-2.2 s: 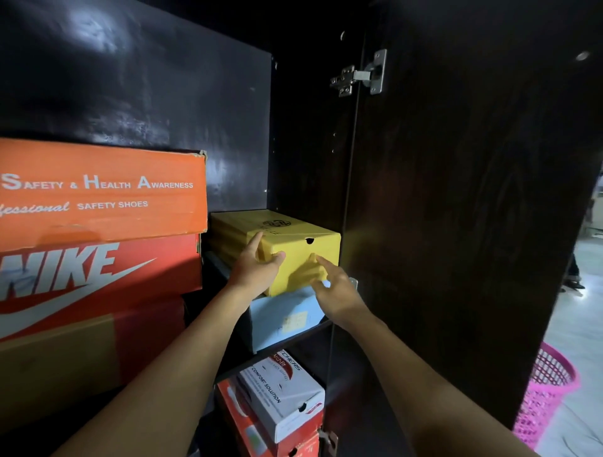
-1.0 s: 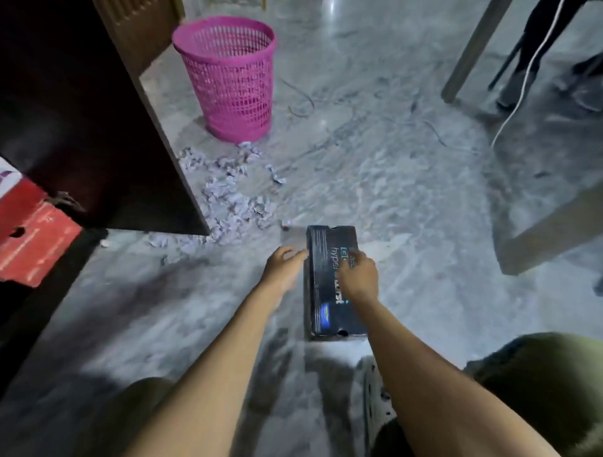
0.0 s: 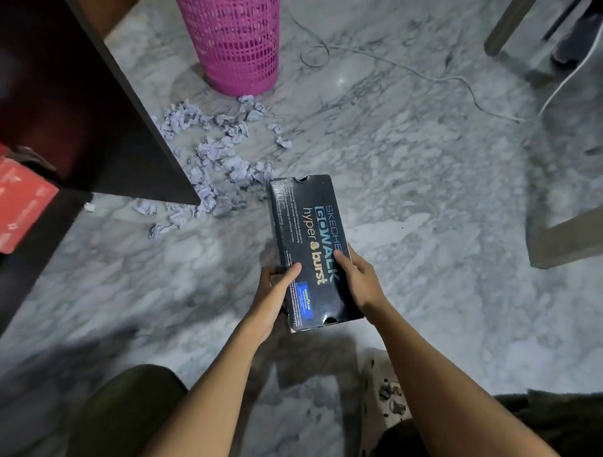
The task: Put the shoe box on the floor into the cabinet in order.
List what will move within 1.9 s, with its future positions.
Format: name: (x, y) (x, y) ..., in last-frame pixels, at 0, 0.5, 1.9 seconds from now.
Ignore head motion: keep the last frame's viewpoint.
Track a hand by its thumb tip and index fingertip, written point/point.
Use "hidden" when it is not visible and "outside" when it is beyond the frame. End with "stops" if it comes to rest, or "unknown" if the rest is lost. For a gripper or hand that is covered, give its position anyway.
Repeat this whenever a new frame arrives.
black Skechers shoe box: (316, 253) (100, 232) hidden
left hand: (300, 265)/(289, 274) (92, 270)/(82, 244) unknown
right hand: (334, 253)/(325, 248) (155, 226)/(139, 202) unknown

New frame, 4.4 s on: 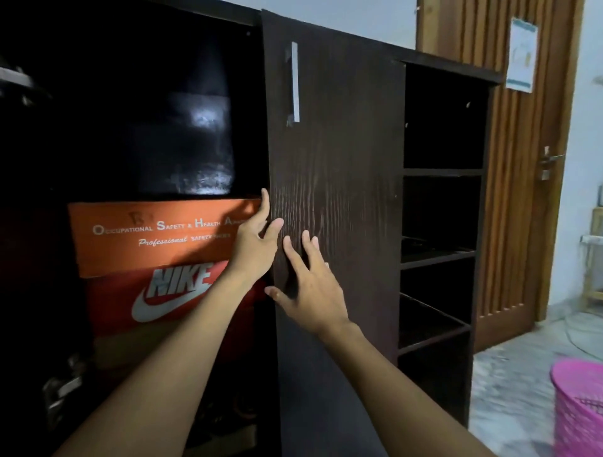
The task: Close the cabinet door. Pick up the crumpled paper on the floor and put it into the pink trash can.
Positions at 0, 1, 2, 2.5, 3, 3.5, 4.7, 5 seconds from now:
dark wooden cabinet door: (337, 245) outside stops
dark wooden cabinet door: (19, 273) (19, 273) (148, 301) (160, 256) (151, 262) (151, 262) hidden hidden
left hand: (281, 222)/(265, 188) (94, 192)/(70, 147) (232, 227)/(205, 173) (235, 245)/(232, 204) (247, 256)/(242, 220) (391, 355)/(390, 338) outside outside
right hand: (268, 286)/(289, 235) (153, 319)/(138, 308) (215, 334)/(238, 248) (258, 282)/(267, 241) (271, 294)/(269, 256) (434, 384)/(428, 373) outside outside

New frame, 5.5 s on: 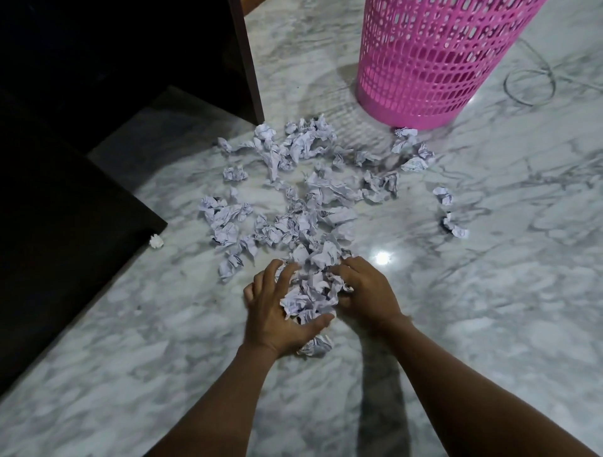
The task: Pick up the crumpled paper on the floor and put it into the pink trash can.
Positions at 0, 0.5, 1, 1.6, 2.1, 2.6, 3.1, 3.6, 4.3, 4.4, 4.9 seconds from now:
handful of crumpled paper: (301, 297) (316, 316) (302, 290) (301, 280) (308, 276) (307, 270) (310, 269) (310, 270) (332, 290) (341, 291) (355, 290)
handful of crumpled paper: (334, 281) (343, 253) (334, 266) (343, 329) (346, 291) (378, 289) (357, 314) (354, 325) (394, 260) (384, 261) (379, 279)
left hand: (330, 311)/(297, 264) (344, 350)/(316, 275) (309, 295)/(302, 275) (309, 286)/(303, 263) (309, 286)/(301, 254) (310, 282)/(307, 253) (312, 281)/(307, 257) (312, 283)/(306, 255) (331, 299)/(328, 282) (339, 303)/(337, 283) (384, 314)/(354, 268)
right hand: (330, 294)/(327, 275) (344, 260)/(335, 234) (334, 267)/(329, 261) (346, 332)/(336, 312) (342, 292)/(333, 254) (365, 295)/(366, 268) (354, 329)/(355, 299) (355, 336)/(353, 310) (389, 269)/(391, 247) (382, 272)/(378, 250) (373, 282)/(371, 274)

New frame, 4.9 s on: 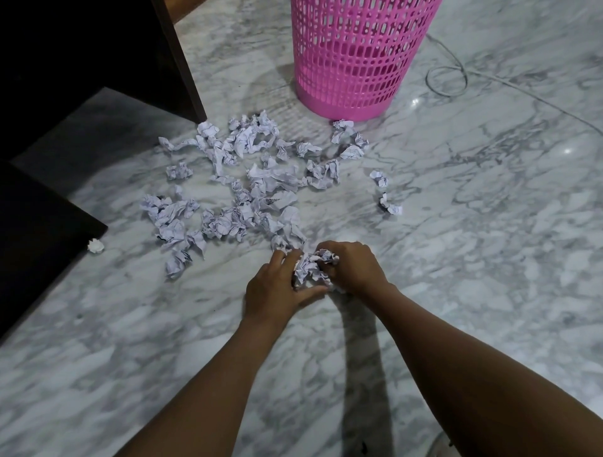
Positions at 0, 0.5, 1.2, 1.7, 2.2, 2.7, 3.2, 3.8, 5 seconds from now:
handful of crumpled paper: (303, 270) (289, 236) outside hidden hidden hidden hidden hidden hidden
handful of crumpled paper: (327, 259) (350, 225) outside outside hidden hidden hidden hidden hidden
handful of crumpled paper: hidden hidden hidden hidden hidden (329, 164) (329, 164) (327, 156) (317, 160)
left hand: (331, 288)/(302, 251) (307, 241)/(297, 238) outside outside outside (328, 182)/(306, 146) (314, 215)/(269, 176) (304, 212)/(276, 180) (300, 204)/(290, 200)
right hand: (322, 263)/(319, 256) (331, 225)/(345, 245) outside outside outside (355, 199)/(373, 174) (375, 160)/(371, 158) (324, 165)/(320, 130) (306, 174)/(306, 168)

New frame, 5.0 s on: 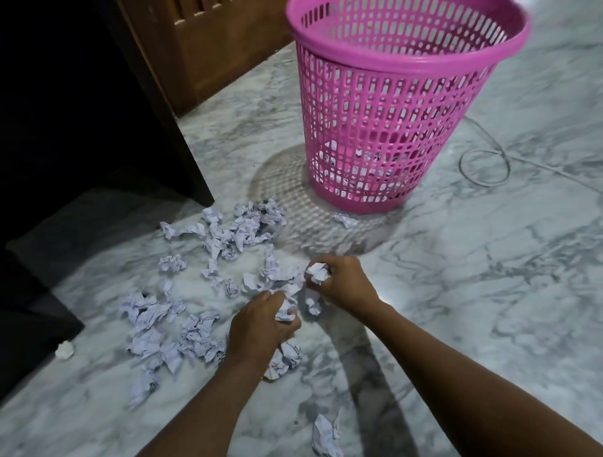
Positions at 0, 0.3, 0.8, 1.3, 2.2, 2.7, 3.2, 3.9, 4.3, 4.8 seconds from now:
handful of crumpled paper: (285, 309) (276, 243) outside (364, 62) hidden hidden hidden hidden hidden hidden
handful of crumpled paper: (318, 274) (336, 202) outside hidden hidden hidden hidden hidden hidden hidden
handful of crumpled paper: (174, 341) (174, 341) (174, 341) (174, 341) (174, 341) (174, 341) (171, 350) (197, 328) (201, 329) (194, 333)
handful of crumpled paper: hidden hidden hidden hidden (282, 269) (282, 269) (282, 269) (269, 269) (254, 287) (250, 285)
left hand: (296, 318)/(284, 313) (294, 247)/(284, 248) outside outside/(370, 30) (268, 285)/(258, 261) (217, 349)/(186, 320) (208, 343)/(145, 327) (218, 324)/(206, 318) (215, 331)/(214, 325) (204, 331)/(203, 334)
right hand: (308, 280)/(308, 273) (315, 211)/(319, 206) outside (402, 59)/(411, 39) (309, 443)/(309, 388) (310, 373)/(307, 364) (243, 369)/(252, 364) (260, 257)/(266, 255) (239, 305)/(237, 269) (240, 291)/(247, 287)

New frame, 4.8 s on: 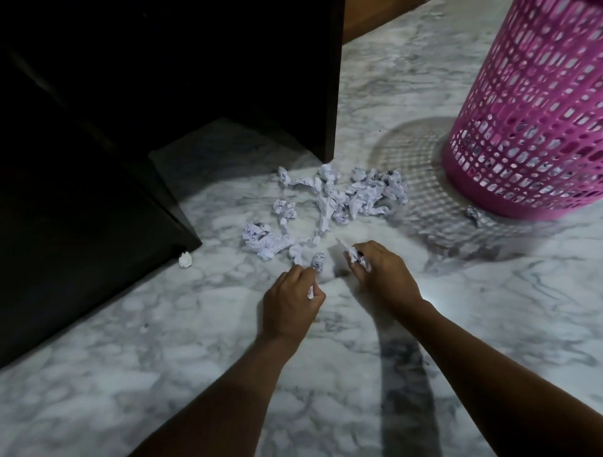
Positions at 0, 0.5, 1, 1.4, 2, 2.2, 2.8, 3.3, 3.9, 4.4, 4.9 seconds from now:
handful of crumpled paper: (310, 287) (180, 266) (200, 268) (189, 256) (241, 306) (247, 306) (272, 179) outside hidden hidden hidden
handful of crumpled paper: (354, 255) (254, 237) (253, 251) (274, 207) (299, 264) (302, 269) (381, 138) outside hidden hidden hidden
left hand: (309, 287)/(307, 289) (195, 257)/(191, 264) (233, 263)/(209, 259) (208, 268)/(210, 273) (264, 305)/(258, 306) (252, 301)/(254, 304) (297, 187)/(287, 189) outside outside (422, 137)/(401, 104) (313, 253)/(292, 231)
right hand: (346, 259)/(352, 257) (251, 245)/(253, 235) (252, 254)/(255, 249) (270, 215)/(265, 198) (292, 272)/(295, 262) (303, 274)/(301, 267) (357, 152)/(362, 149) outside outside (497, 175)/(493, 158) (453, 216)/(455, 209)

